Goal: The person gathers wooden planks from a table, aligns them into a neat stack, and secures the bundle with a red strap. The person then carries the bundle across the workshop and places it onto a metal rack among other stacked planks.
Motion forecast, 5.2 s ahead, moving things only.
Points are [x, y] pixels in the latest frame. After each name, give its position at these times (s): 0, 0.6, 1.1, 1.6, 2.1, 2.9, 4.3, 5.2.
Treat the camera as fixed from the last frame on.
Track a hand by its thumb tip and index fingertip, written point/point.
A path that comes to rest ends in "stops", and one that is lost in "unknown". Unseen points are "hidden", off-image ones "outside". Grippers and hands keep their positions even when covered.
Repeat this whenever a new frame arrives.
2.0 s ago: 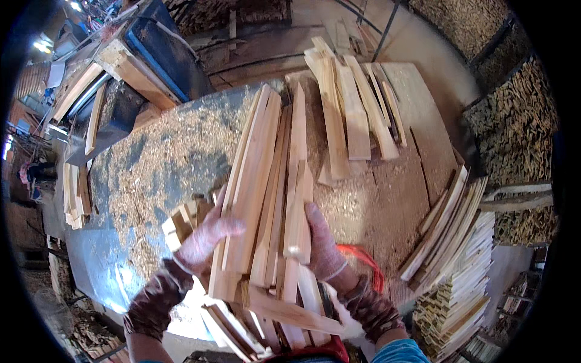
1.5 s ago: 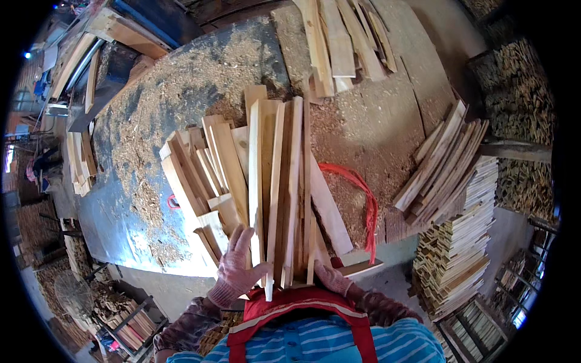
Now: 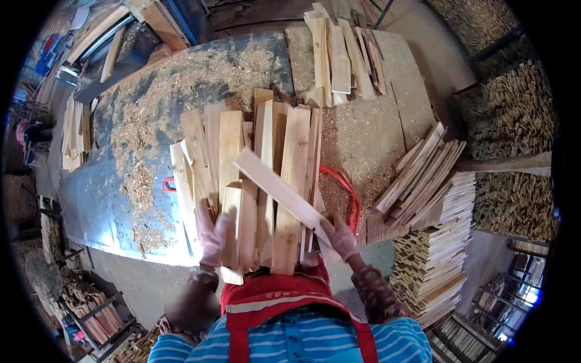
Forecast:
bunch of flat wooden planks: [343, 56] [343, 56] [343, 56] [343, 56] [343, 56] [343, 62] [276, 147] [270, 195]
long pale wooden plank: [286, 198] [303, 212] [298, 213] [279, 195] hidden hidden hidden hidden
short wooden plank: hidden [326, 230] [324, 225] [394, 202] hidden hidden hidden hidden
left hand: [227, 216]/[206, 200] [245, 226]/[219, 204] [299, 225]/[315, 215] [281, 194]/[298, 197] [228, 195]/[245, 168] [334, 60]/[322, 59] [250, 195]/[256, 184] [189, 214]/[182, 205]
right hand: [323, 223]/[333, 213] [326, 238]/[327, 236] [319, 225]/[340, 217] [411, 186]/[414, 181] [276, 183]/[279, 178] [365, 62]/[373, 70] [295, 209]/[304, 176] [303, 212]/[305, 202]

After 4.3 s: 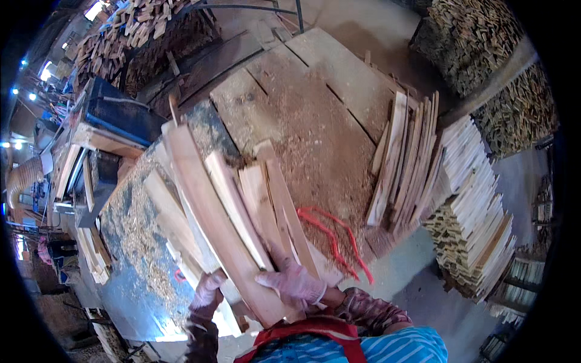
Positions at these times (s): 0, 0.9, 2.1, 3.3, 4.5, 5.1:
bunch of flat wooden planks: [231, 222] [251, 263] [250, 259] hidden hidden hidden
large stack of wooden planks: [238, 236] [238, 236] [238, 236] [257, 247] [270, 231] [251, 246]
red strap: [336, 229] [336, 229] [339, 261] [321, 254] [351, 225] [308, 245]
left hand: [224, 274]/[230, 260] [202, 296]/[196, 290] [192, 285]/[197, 279] [242, 264]/[245, 271] [236, 254]/[247, 246] [222, 262]/[229, 252]
right hand: [256, 277]/[264, 239] [282, 268]/[283, 256] [330, 280]/[336, 282] [287, 233]/[292, 237] [334, 195]/[333, 201] [289, 229]/[294, 239]

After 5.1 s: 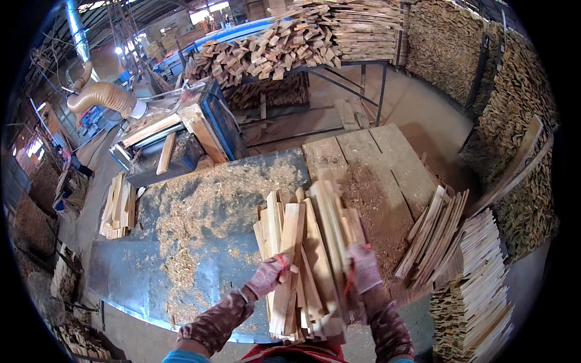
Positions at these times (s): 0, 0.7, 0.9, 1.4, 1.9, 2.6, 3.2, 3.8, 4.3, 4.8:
large stack of wooden planks: [307, 261] [303, 262] [304, 267] [302, 268] [304, 266] [314, 269] [305, 261] [280, 266] [263, 266] [281, 266]
red strap: [350, 275] [332, 270] [328, 251] [317, 253] [316, 256] [336, 262] [328, 264] [301, 265] [287, 261] [312, 250]
left hand: [285, 260]/[290, 257] [311, 263]/[321, 259] [313, 267]/[323, 258] [307, 258]/[312, 250] [298, 248]/[302, 255] [302, 271]/[297, 278] [290, 278]/[290, 275] [263, 276]/[257, 281] [275, 267]/[265, 276] [309, 253]/[299, 267]
right hand: [352, 248]/[352, 257] [335, 257]/[330, 262] [339, 253]/[329, 260] [330, 266]/[327, 265] [344, 260]/[341, 252] [359, 271]/[373, 256] [379, 253]/[376, 254] [332, 248]/[326, 258] [309, 251]/[301, 258] [313, 257]/[309, 259]

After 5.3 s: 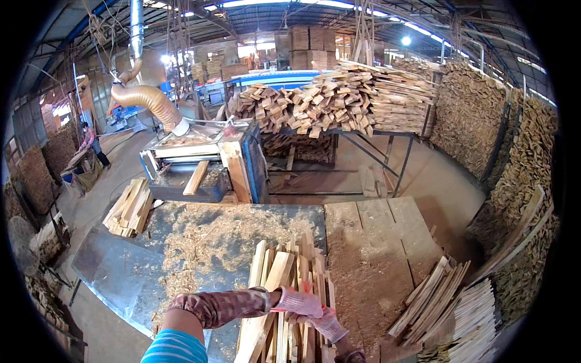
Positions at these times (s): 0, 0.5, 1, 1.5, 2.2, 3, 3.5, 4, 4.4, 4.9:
red strap: [309, 304] [322, 298] [305, 304] [306, 309] [327, 312] [304, 307] [320, 311] [312, 309] [321, 313] [318, 312]
left hand: [318, 312]/[306, 318] [312, 309]/[307, 309] [293, 295]/[292, 304] [297, 305]/[295, 309] [320, 312]/[314, 310] [325, 314]/[319, 313] [322, 309]/[321, 314] [318, 310]/[314, 317] [317, 314]/[313, 313] [320, 310]/[321, 304]
right hand: [305, 314]/[307, 313] [322, 299]/[317, 300] [323, 301]/[321, 299] [331, 310]/[327, 310] [340, 314]/[338, 313] [299, 311]/[301, 305] [296, 272]/[304, 261] [324, 316]/[330, 317] [326, 308]/[327, 304] [327, 310]/[326, 309]

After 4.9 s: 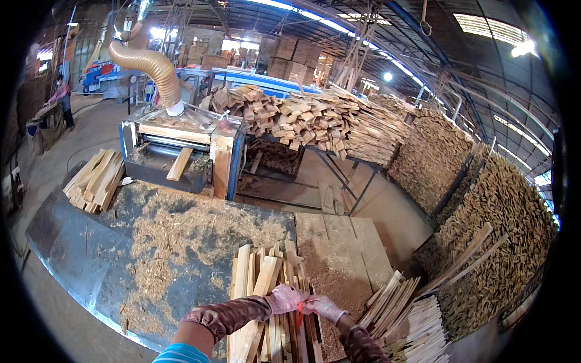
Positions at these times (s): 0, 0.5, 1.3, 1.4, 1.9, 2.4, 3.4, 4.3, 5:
left hand: [305, 303]/[304, 298] [302, 300]/[300, 297] [292, 310]/[286, 306] [302, 304]/[296, 308] [305, 308]/[301, 307] [303, 304]/[297, 307] [301, 306]/[304, 304] [298, 301]/[299, 297] [297, 303]/[299, 298]
right hand: [306, 305]/[305, 305] [304, 297]/[303, 295] [307, 299]/[310, 294] [306, 299]/[311, 294] [313, 301]/[317, 294] [305, 303]/[305, 299] [307, 304]/[308, 299] [299, 304]/[295, 296] [299, 307]/[301, 299]

